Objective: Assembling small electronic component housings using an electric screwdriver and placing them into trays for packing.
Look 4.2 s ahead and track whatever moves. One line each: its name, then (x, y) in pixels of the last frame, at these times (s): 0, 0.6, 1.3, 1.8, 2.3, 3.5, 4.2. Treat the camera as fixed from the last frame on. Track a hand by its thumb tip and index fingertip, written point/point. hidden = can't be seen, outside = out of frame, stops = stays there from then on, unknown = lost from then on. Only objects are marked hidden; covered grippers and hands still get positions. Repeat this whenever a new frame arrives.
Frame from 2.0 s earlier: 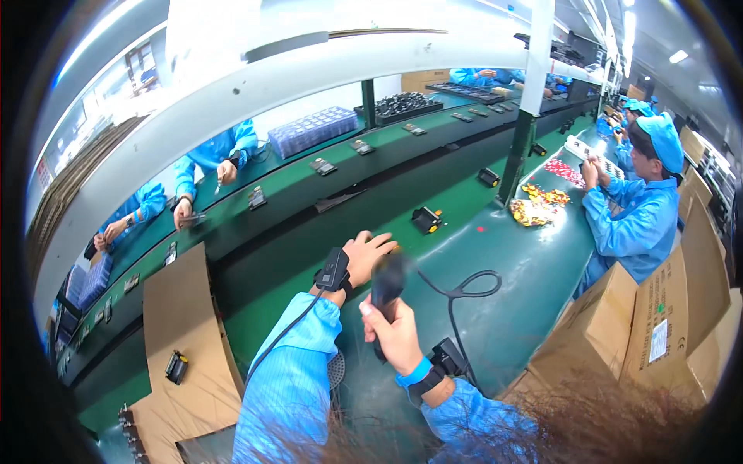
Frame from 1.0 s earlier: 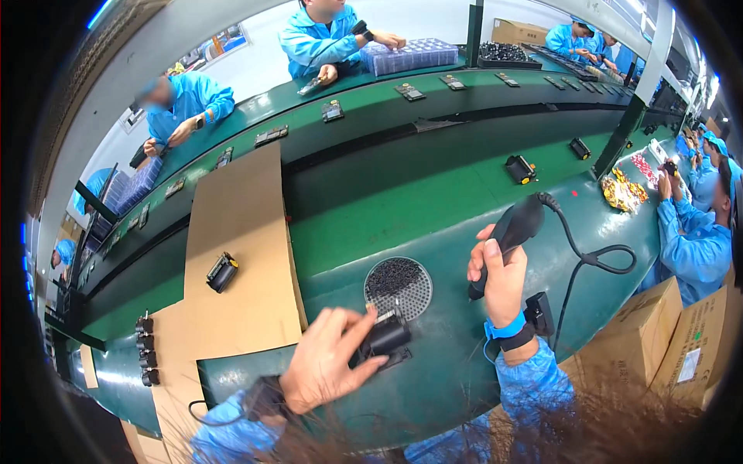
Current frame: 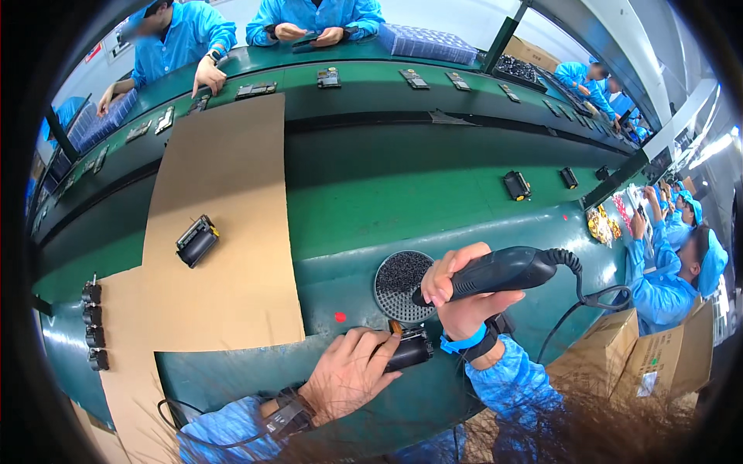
black electric screwdriver: (490, 274) (495, 276) (502, 324) (497, 328) (497, 289) (498, 332) (477, 343)
black component housing: (406, 349) (404, 351) (399, 353) (401, 351) (399, 352) (392, 353) (388, 356)
right hand: (534, 302)/(454, 266) (547, 306)/(471, 267) (558, 353)/(473, 314) (539, 365)/(462, 321) (553, 319)/(469, 279) (551, 355)/(463, 326) (516, 381)/(431, 341)

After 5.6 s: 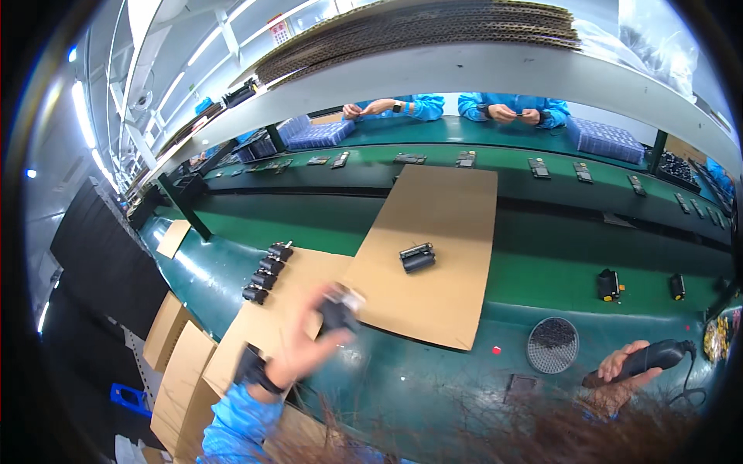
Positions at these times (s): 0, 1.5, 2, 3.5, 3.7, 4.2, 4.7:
black electric screwdriver: (639, 362) (631, 356) (626, 352) (622, 336) (635, 341) (610, 371) (607, 370)
black component housing: (339, 310) (253, 303) stops
black component housing: (608, 285) (608, 285) (572, 319) (533, 384) stops
left hand: (349, 335)/(339, 288) (562, 300)/(582, 278) (552, 340)/(567, 305) (513, 409)/(531, 378) stops
right hand: (666, 375)/(636, 354) (649, 371)/(616, 347) (601, 343)/(606, 342) (595, 326)/(603, 327) (616, 331)/(618, 332) (586, 372)/(590, 365) (574, 369)/(582, 365)

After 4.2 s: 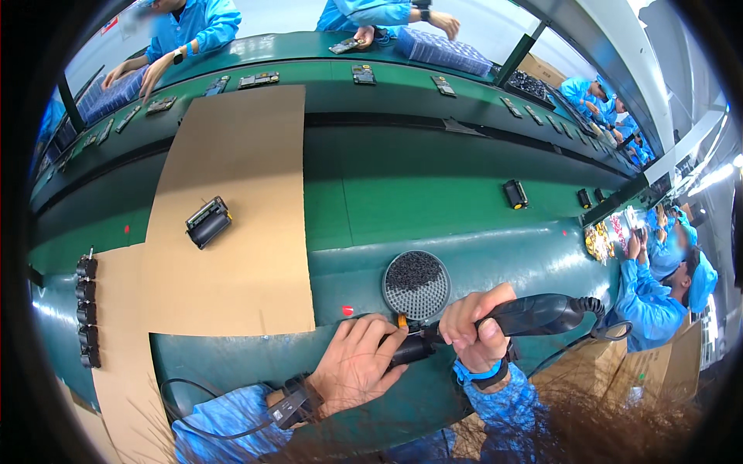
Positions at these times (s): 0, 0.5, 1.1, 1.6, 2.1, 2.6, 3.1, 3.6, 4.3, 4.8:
black electric screwdriver: (517, 318) (512, 318) (518, 315) (522, 273) (517, 277) (508, 337) (494, 335) (481, 340) (543, 297) (542, 294)
black component housing: (411, 346) (411, 347) (412, 345) (409, 346) (409, 345) (407, 346) (404, 346) (401, 345) (336, 369) (157, 408)
left hand: (399, 369)/(404, 333) (401, 368)/(405, 333) (401, 367)/(405, 332) (400, 367)/(405, 332) (401, 366)/(400, 327) (402, 368)/(395, 327) (403, 368)/(396, 326) (402, 363)/(396, 319) (335, 394)/(340, 364) (191, 407)/(143, 363)
right hand: (485, 327)/(483, 313) (466, 327)/(472, 316) (471, 325)/(481, 308) (494, 261)/(502, 260) (486, 267)/(494, 266) (474, 346)/(473, 329) (448, 339)/(458, 326) (420, 341)/(437, 330) (542, 281)/(526, 284) (538, 278)/(525, 282)

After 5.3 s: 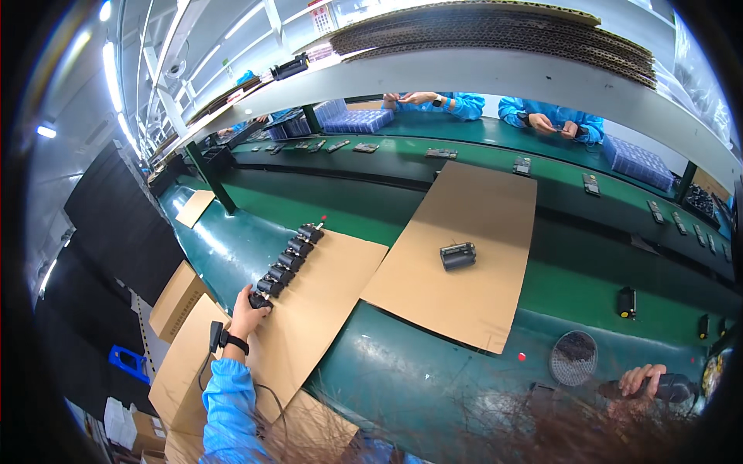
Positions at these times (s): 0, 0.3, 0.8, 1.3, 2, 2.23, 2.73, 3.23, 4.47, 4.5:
black electric screwdriver: (650, 387) (649, 390) (644, 382) (640, 375) (644, 377) (655, 377) (643, 361) (649, 375) (617, 395) (615, 396)
black component housing: (627, 303) (627, 303) (627, 303) (617, 301) (565, 393) (559, 394) (555, 392) stops
left hand: (266, 311)/(248, 285) (284, 295)/(264, 261) (538, 293)/(553, 259) (595, 297)/(610, 292) (529, 417)/(553, 389) stops
right hand: (658, 373)/(647, 377) (655, 372)/(646, 376) (634, 368)/(634, 370) (626, 360)/(629, 362) (630, 361)/(632, 362) (646, 363)/(645, 364) (623, 349)/(627, 351) (642, 364)/(640, 363) (581, 389)/(592, 385) (580, 389)/(591, 386)

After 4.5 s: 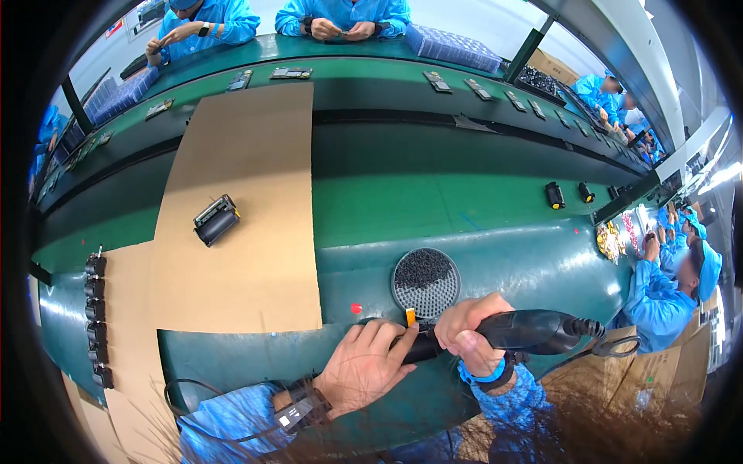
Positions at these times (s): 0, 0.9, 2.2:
black electric screwdriver: (511, 332) (535, 269) (519, 338)
right hand: (455, 337)/(468, 327) (510, 258)/(516, 260) (486, 346)/(485, 329)

